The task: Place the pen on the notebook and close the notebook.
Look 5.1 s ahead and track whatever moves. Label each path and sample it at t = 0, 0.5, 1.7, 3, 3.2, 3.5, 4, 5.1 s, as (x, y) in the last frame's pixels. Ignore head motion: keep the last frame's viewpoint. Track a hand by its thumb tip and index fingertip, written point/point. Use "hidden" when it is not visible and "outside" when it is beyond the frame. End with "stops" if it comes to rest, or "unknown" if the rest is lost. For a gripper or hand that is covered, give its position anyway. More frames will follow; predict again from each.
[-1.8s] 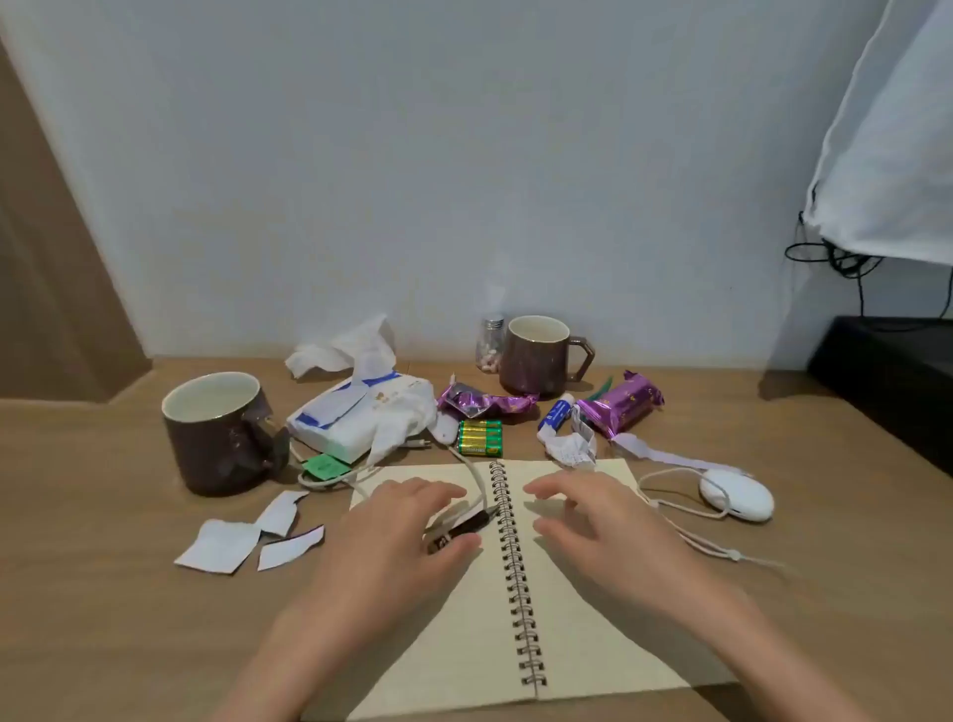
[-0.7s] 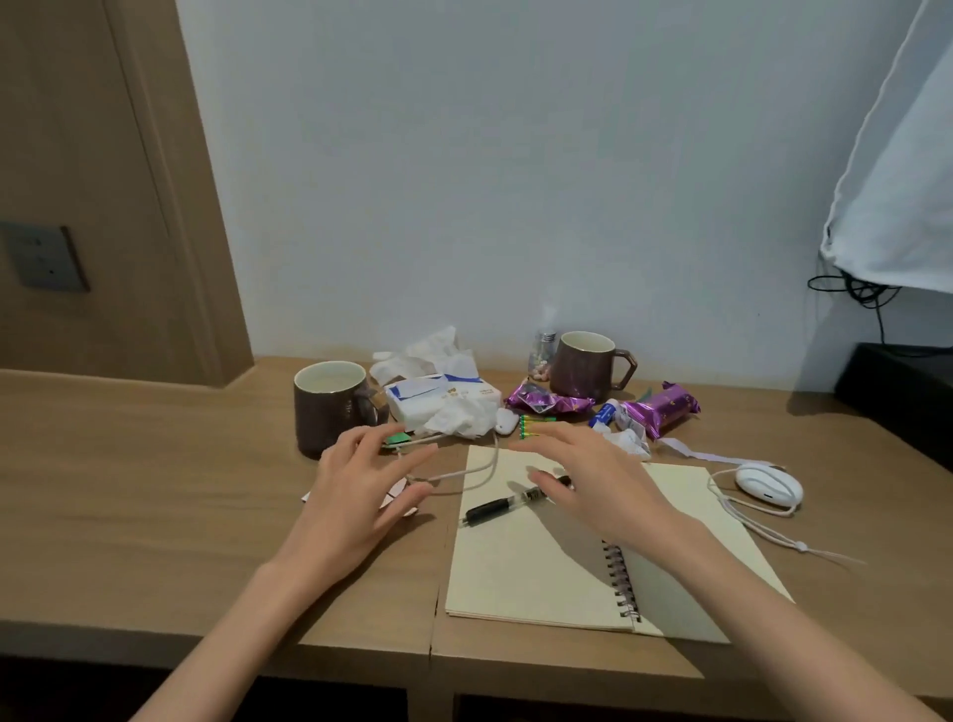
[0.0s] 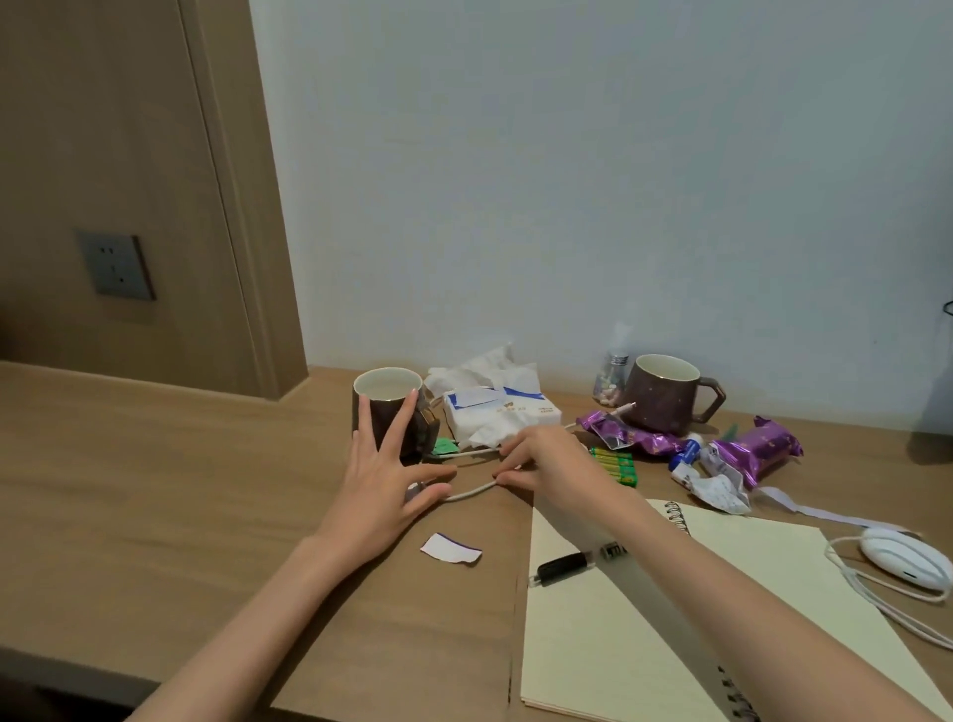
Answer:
black pen: (593, 558) (593, 558) (773, 497) (853, 520) (874, 522) (871, 524) (859, 524) (774, 552)
spiral notebook: (700, 618) (700, 618) (700, 618) (700, 618) (700, 618) (702, 663) (710, 665) (690, 656)
white cable with green tag: (471, 493) (493, 485) stops
left hand: (451, 481)/(454, 469) (448, 466)/(456, 451) (662, 517)/(653, 495) (721, 555)/(716, 532) (724, 560)/(707, 523) (728, 562)/(713, 522) (751, 514)/(749, 526) (753, 521)/(766, 526)
right hand: (498, 478)/(493, 474) (534, 462)/(522, 458) (831, 534)/(812, 525) (861, 504)/(833, 462) (874, 510)/(855, 471) (874, 508)/(863, 477) (862, 482)/(837, 482) (768, 506)/(764, 514)

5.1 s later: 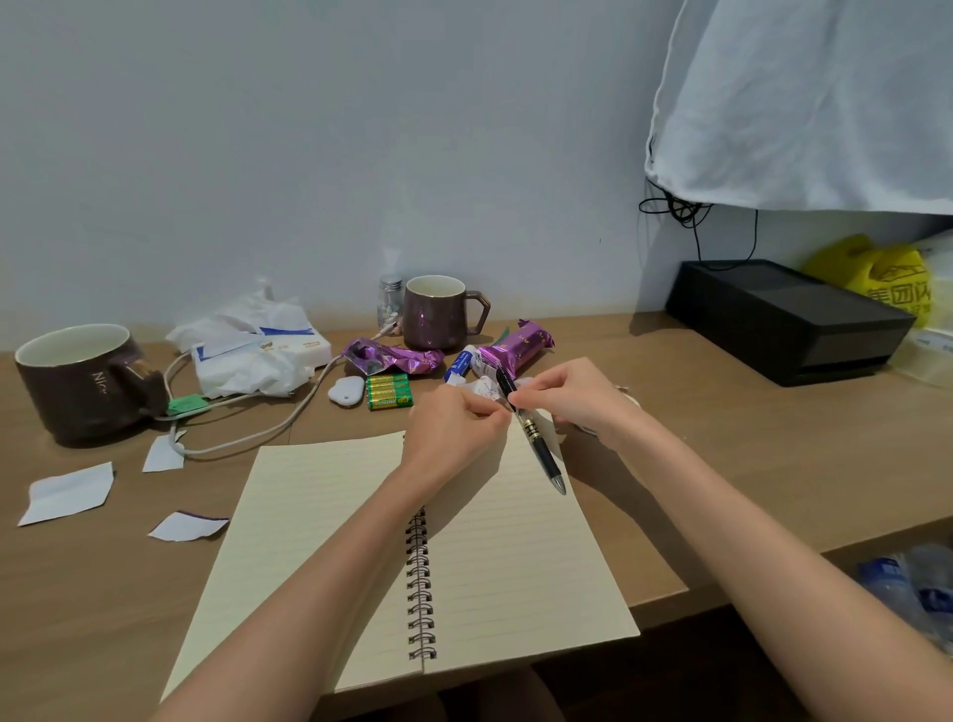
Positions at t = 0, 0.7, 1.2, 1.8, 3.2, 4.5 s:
black pen: (530, 430) (547, 431) (530, 409) (525, 432) (452, 473) (422, 468)
spiral notebook: (415, 543) (412, 549) (410, 555) (409, 574) (364, 593) hidden
left hand: (501, 409)/(513, 410) (500, 412)/(508, 411) (496, 405)/(502, 407) (493, 405)/(498, 406) (424, 425)/(422, 436) outside/(314, 572)
right hand: (509, 393)/(509, 401) (511, 406)/(516, 413) (521, 407)/(516, 391) (525, 426)/(531, 444) (444, 463)/(449, 479) (413, 474)/(409, 446)

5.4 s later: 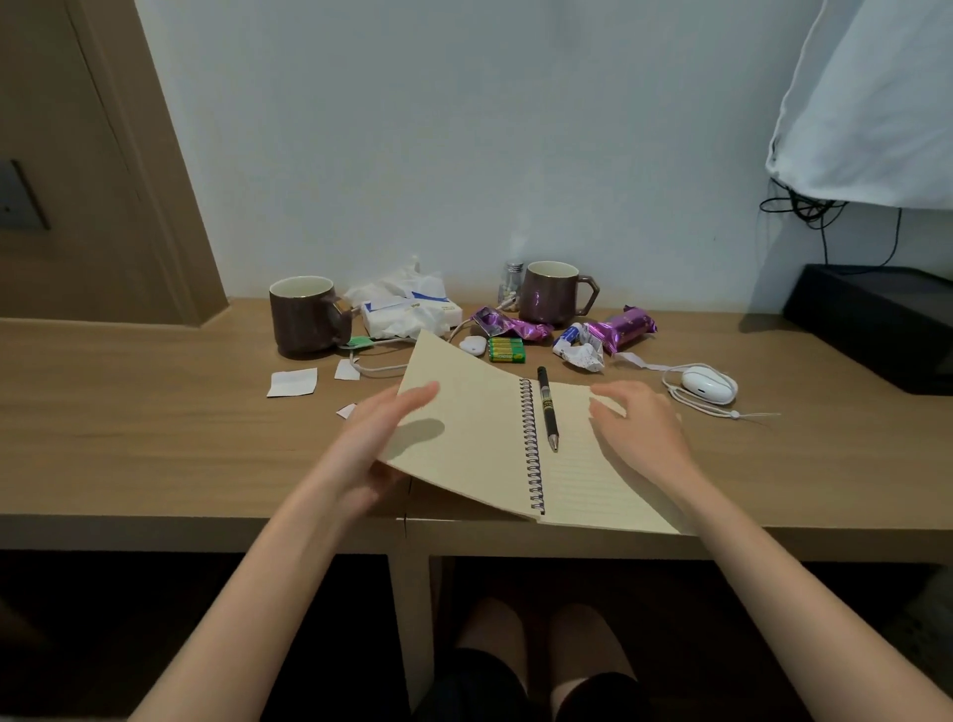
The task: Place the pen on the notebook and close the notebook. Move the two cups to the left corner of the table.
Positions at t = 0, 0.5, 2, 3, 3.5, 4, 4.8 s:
spiral notebook: (532, 447) (578, 450) (564, 440) (818, 368) (784, 364) (777, 349) (767, 336)
left hand: (443, 389)/(449, 391) (613, 353)/(593, 281) (559, 403)/(528, 352) (791, 349)/(773, 314) (788, 386)/(764, 348) (787, 378)/(762, 336) (736, 317)/(740, 296)
right hand: (593, 402)/(586, 388) (651, 413)/(632, 407) (625, 456)/(632, 390) (886, 353)/(875, 327) (830, 349)/(823, 334) (810, 364)/(797, 344) (824, 323)/(812, 301)

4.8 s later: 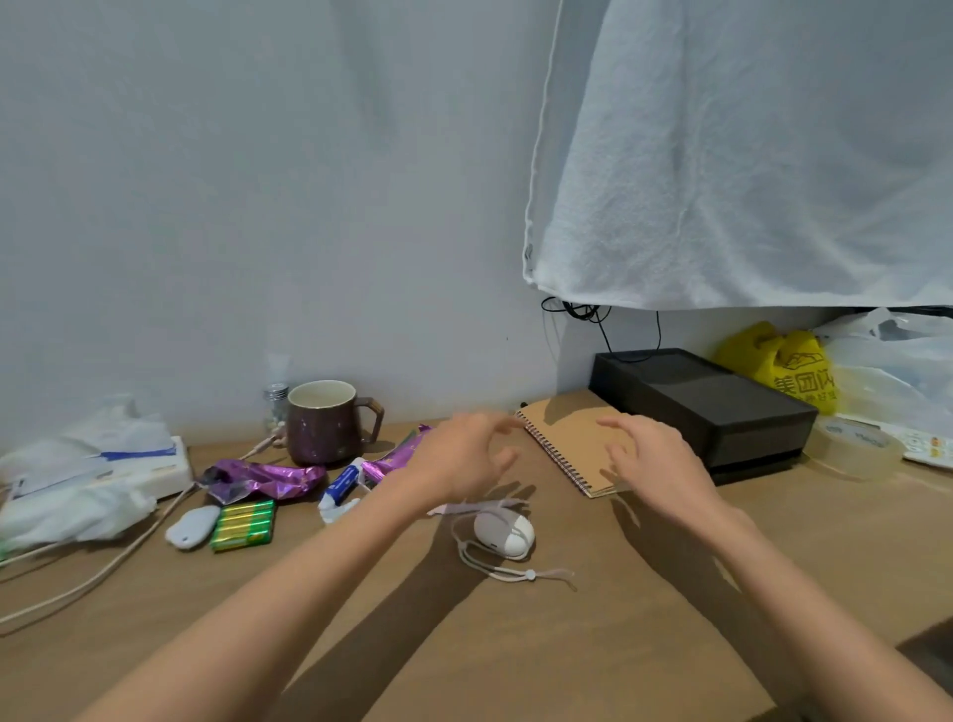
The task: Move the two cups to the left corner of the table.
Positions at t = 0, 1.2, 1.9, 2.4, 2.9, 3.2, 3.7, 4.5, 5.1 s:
left hand: (519, 446)/(523, 416) (214, 536)/(225, 491) outside outside outside outside outside outside (302, 433)/(270, 387)
right hand: (607, 438)/(594, 412) (435, 540)/(422, 492) outside outside outside outside outside (99, 376)/(84, 354) (373, 398)/(377, 380)

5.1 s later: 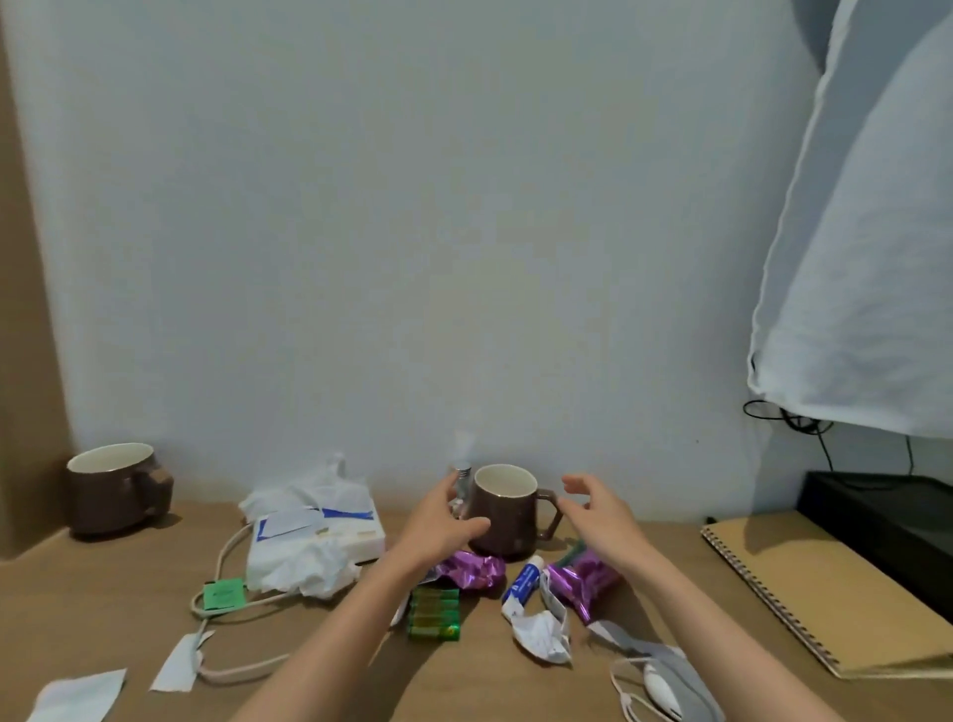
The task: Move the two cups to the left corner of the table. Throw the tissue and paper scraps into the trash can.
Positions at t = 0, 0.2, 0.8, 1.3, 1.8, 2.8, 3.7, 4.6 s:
dark brown mug: (503, 511) (504, 511) (507, 477) (296, 480) (98, 530) (34, 541) (23, 541) (23, 541)
left hand: (489, 523)/(458, 468) (501, 530)/(478, 480) (507, 490)/(480, 439) (255, 494)/(242, 427) (39, 554)/(26, 506) outside (169, 540)/(172, 500) (317, 565)/(318, 559)
right hand: (559, 495)/(559, 475) (545, 494)/(541, 486) (540, 461)/(533, 478) (331, 460)/(323, 485) (125, 504)/(120, 524) (59, 513)/(58, 529) (315, 564)/(310, 547) (395, 617)/(397, 579)

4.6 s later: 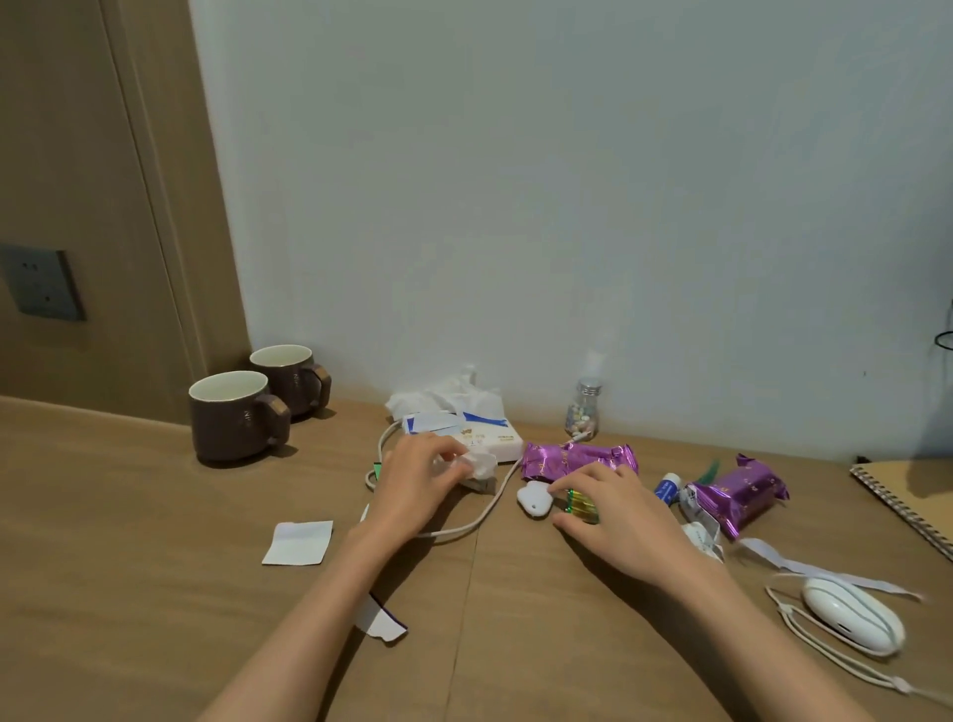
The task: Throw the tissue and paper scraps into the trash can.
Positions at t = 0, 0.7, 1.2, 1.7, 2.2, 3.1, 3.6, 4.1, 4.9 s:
crumpled white tissue: (474, 466) (301, 438) (305, 438) (316, 427) (322, 408) (241, 425) outside outside outside
loose white tissue: (444, 399) (444, 399) (444, 399) (444, 399) (444, 399) (353, 463) (89, 660) outside outside
white and blue tissue pack: (465, 436) (465, 436) (443, 439) (469, 445) (472, 452) stops
left hand: (473, 458)/(472, 454) (288, 423)/(291, 413) (294, 429)/(296, 412) (308, 413)/(311, 399) (317, 395)/(317, 381) (240, 426)/(264, 360) outside outside outside
right hand: (548, 510)/(543, 479) (455, 406)/(450, 384) (418, 463)/(427, 431) (453, 444)/(468, 439) (454, 410)/(465, 384) (403, 412)/(377, 427) (97, 609)/(122, 611) outside outside

